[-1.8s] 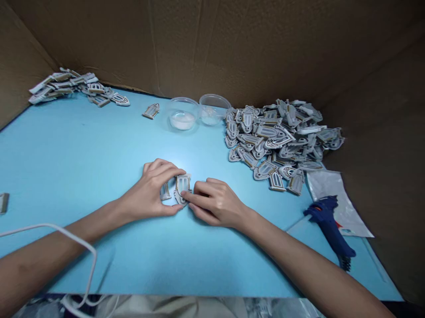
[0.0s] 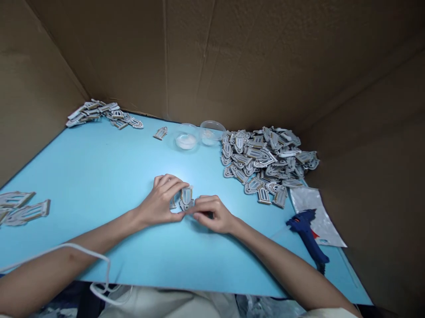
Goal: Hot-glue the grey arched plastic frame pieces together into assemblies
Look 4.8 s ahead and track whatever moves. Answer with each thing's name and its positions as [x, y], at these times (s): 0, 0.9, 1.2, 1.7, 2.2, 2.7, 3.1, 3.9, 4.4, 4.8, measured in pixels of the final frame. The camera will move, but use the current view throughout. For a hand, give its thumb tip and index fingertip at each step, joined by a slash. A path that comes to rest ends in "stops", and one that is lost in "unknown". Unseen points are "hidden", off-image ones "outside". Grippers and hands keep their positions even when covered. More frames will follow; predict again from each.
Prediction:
left hand: [184, 209]/[189, 188] [185, 207]/[189, 184] [184, 207]/[188, 185] [185, 203]/[191, 180] [189, 210]/[189, 176] [190, 212]/[189, 179] [189, 212]/[192, 182] [189, 208]/[192, 181] [189, 208]/[192, 182] [191, 207]/[195, 178]
right hand: [189, 213]/[182, 210] [185, 215]/[179, 206] [187, 213]/[181, 209] [192, 194]/[192, 174] [195, 201]/[189, 179] [195, 203]/[186, 194] [194, 202]/[187, 201] [192, 204]/[185, 197] [193, 201]/[190, 204] [188, 194]/[183, 188]

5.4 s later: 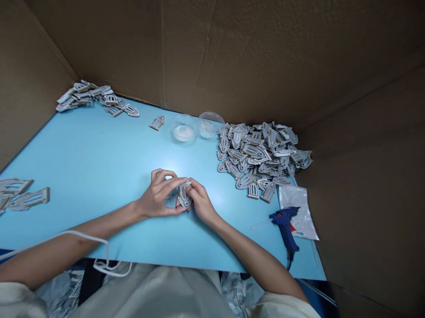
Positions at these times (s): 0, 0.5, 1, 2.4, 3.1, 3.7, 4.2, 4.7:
grey arched frame piece: [185, 195] [184, 195] [184, 194] [199, 174] stops
grey arched frame piece: hidden hidden hidden [167, 191] [179, 191] [173, 179] [172, 176] [172, 176]
blue hot glue gun: [284, 223] [284, 223] [284, 223] [284, 223] [325, 229] [198, 179] [200, 181] [199, 184]
left hand: [184, 201]/[190, 177] [184, 200]/[190, 176] [183, 199]/[188, 177] [173, 197]/[176, 183] [177, 201]/[184, 178] [176, 189]/[176, 165] [197, 201]/[210, 203] [202, 235]/[201, 236]
right hand: [182, 185]/[179, 188] [182, 183]/[179, 188] [182, 190]/[178, 186] [250, 195]/[250, 192] [308, 229]/[312, 229] [191, 178]/[192, 189] [196, 188]/[194, 194] [189, 188]/[188, 200]

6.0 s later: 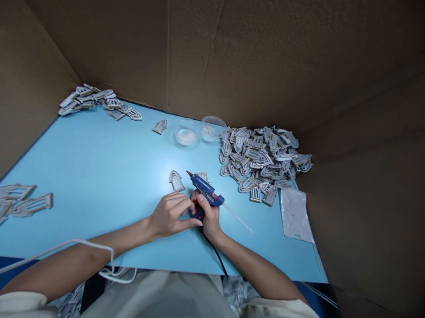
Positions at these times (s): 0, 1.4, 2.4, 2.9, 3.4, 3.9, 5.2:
blue hot glue gun: [205, 192] [206, 194] [202, 193] [204, 194] [215, 198] [207, 199] [208, 196]
left hand: [204, 223]/[192, 215] [206, 201]/[204, 204] [206, 218]/[204, 227] [194, 263]/[182, 268] [104, 234]/[92, 253] outside [218, 232]/[221, 236]
right hand: [198, 193]/[195, 202] [190, 195]/[191, 197] [189, 193]/[192, 201] [192, 192]/[191, 201] [215, 187]/[200, 199] [212, 184]/[194, 197] [209, 184]/[196, 195]

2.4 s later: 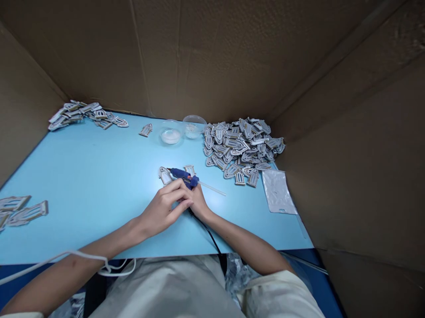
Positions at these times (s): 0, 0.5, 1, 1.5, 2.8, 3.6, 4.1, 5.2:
left hand: [191, 197]/[190, 206] [182, 235]/[174, 245] [99, 224]/[90, 245] [175, 285]/[169, 297] [205, 211]/[208, 215] [187, 253]/[192, 259] [197, 199]/[199, 203] [191, 220]/[195, 207]
right hand: [177, 183]/[181, 191] [179, 181]/[180, 190] [197, 171]/[186, 185] [195, 170]/[181, 184] [193, 172]/[183, 183] [195, 170]/[184, 181] [193, 174]/[183, 184] [196, 172]/[184, 181]

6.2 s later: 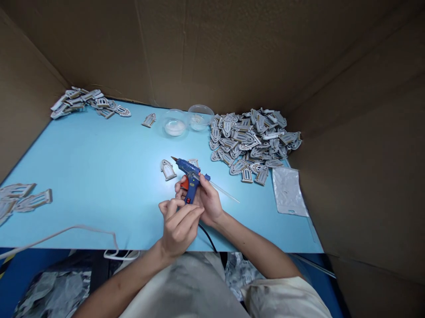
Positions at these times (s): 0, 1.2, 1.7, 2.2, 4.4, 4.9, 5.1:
blue hot glue gun: [192, 174] [196, 171] [199, 170] [200, 169] [224, 158] [227, 158] [219, 162]
left hand: [197, 206]/[205, 209] [195, 210]/[206, 204] [195, 214]/[206, 219] [192, 231]/[200, 236] unknown
right hand: [197, 170]/[183, 181] [202, 169]/[187, 177] [205, 165]/[190, 173] [206, 163]/[191, 172] [234, 155]/[218, 164] [233, 155]/[218, 164] [213, 165]/[207, 168]

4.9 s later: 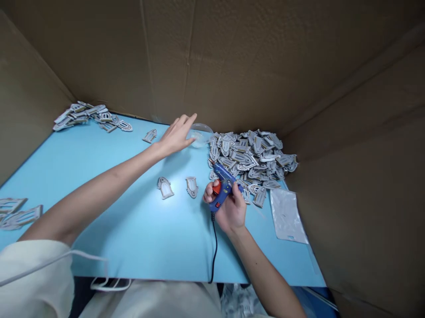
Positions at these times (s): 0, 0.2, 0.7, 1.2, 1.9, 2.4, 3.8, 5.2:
blue hot glue gun: [225, 181] [217, 185] [194, 211] [197, 203] [196, 204] [217, 191] [225, 193] [181, 197]
left hand: [193, 138]/[196, 120] [172, 157]/[170, 158] [163, 206]/[170, 189] [177, 220]/[185, 213] [178, 224]/[177, 220] [177, 223]/[174, 224] [182, 224]/[186, 232] [167, 199]/[165, 179]
right hand: [230, 179]/[215, 187] [211, 188]/[205, 190] [196, 216]/[184, 226] [200, 203]/[195, 221] [200, 203]/[196, 221] [220, 192]/[217, 207] [229, 195]/[223, 210] [177, 202]/[186, 210]

